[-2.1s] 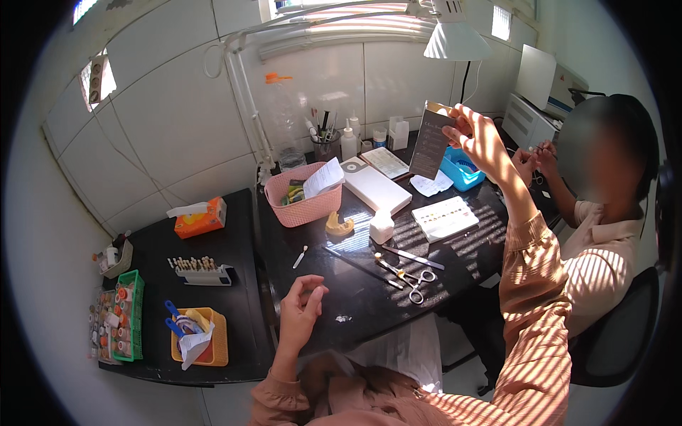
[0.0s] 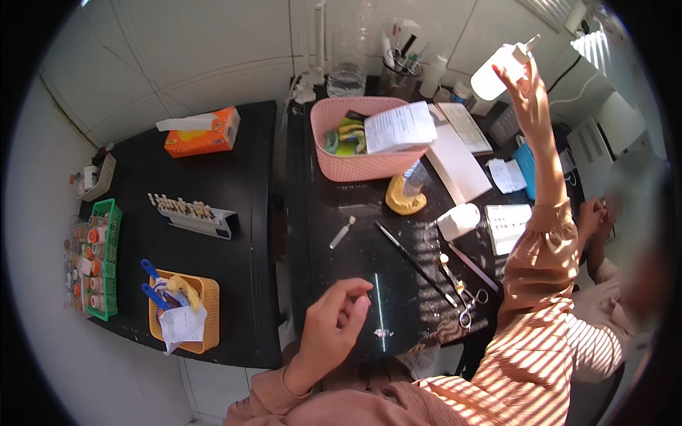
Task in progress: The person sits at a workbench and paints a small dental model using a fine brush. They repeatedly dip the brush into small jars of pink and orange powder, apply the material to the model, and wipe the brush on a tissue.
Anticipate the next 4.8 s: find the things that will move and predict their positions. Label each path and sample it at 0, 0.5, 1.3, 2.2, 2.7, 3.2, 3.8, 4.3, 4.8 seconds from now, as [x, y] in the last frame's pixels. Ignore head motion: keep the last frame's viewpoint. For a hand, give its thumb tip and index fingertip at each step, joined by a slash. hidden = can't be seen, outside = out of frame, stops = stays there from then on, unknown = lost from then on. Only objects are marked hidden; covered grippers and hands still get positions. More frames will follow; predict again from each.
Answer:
white squeeze bottle with nozzle: [501, 71] [443, 357] [399, 372] [394, 371] [436, 375] [453, 236] [433, 220] stops
right hand: [490, 74]/[497, 55] [432, 367]/[461, 324] [392, 383]/[414, 350] [385, 383]/[410, 349] [423, 392]/[453, 348] [446, 243]/[467, 212] [471, 300]/[486, 286] [475, 337]/[476, 332] [434, 346]/[434, 340]

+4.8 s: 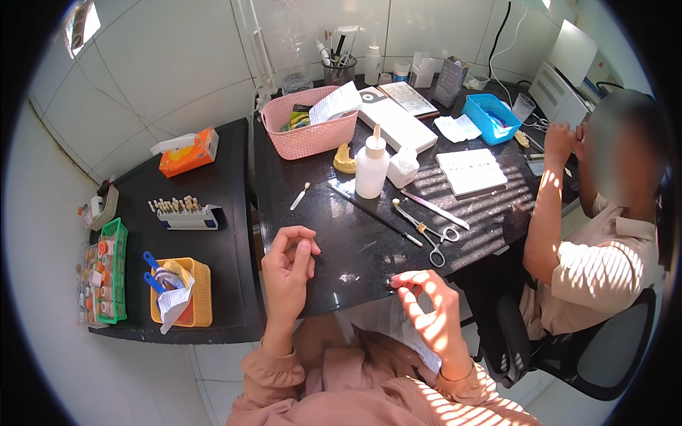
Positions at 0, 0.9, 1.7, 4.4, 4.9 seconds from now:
black-handled fine brush: [375, 215] [376, 208] [408, 250] [395, 237] [397, 236]
right hand: [407, 289]/[403, 281] [397, 235]/[386, 230] [402, 258]/[397, 239] [384, 238]/[381, 243] [384, 237]/[382, 243]

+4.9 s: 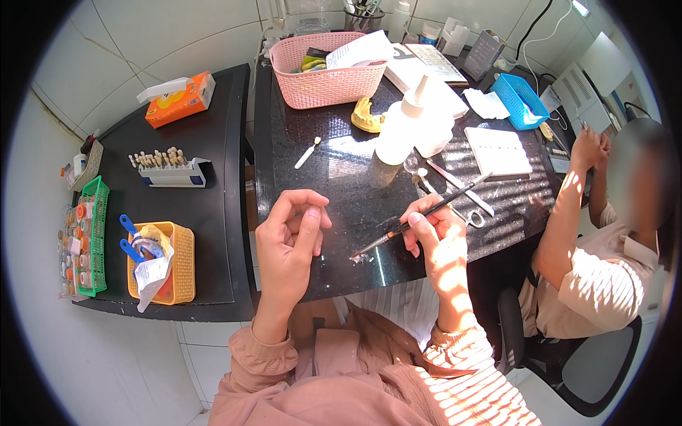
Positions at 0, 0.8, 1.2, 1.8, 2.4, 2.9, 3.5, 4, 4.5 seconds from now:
black-handled fine brush: [422, 214] [426, 216] [428, 215] [435, 215] [439, 216] [440, 216] [441, 215] [447, 216] [448, 216]
white tissue sheet: [163, 89] [163, 89] [163, 89] [163, 89] [163, 89] [163, 89] [166, 84] [94, 82] [333, 294]
right hand: [408, 214]/[404, 220] [413, 217]/[408, 223] [416, 211]/[412, 218] [423, 215]/[420, 218] [424, 215]/[421, 218] [431, 212]/[427, 217] [430, 212]/[424, 218] [434, 213]/[431, 218] [436, 216]/[432, 217]

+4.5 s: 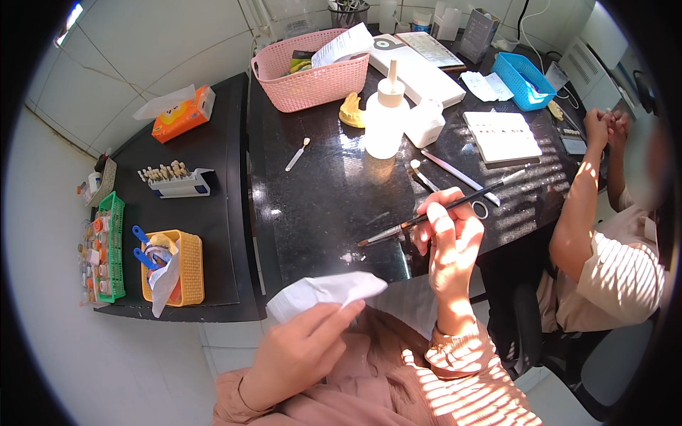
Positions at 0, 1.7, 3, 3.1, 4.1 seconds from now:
white tissue sheet: [325, 293] [331, 278] stops
left hand: [332, 335]/[356, 307] [351, 305]/[359, 284] [351, 305]/[356, 285] [352, 305]/[355, 285] [352, 304]/[362, 282]

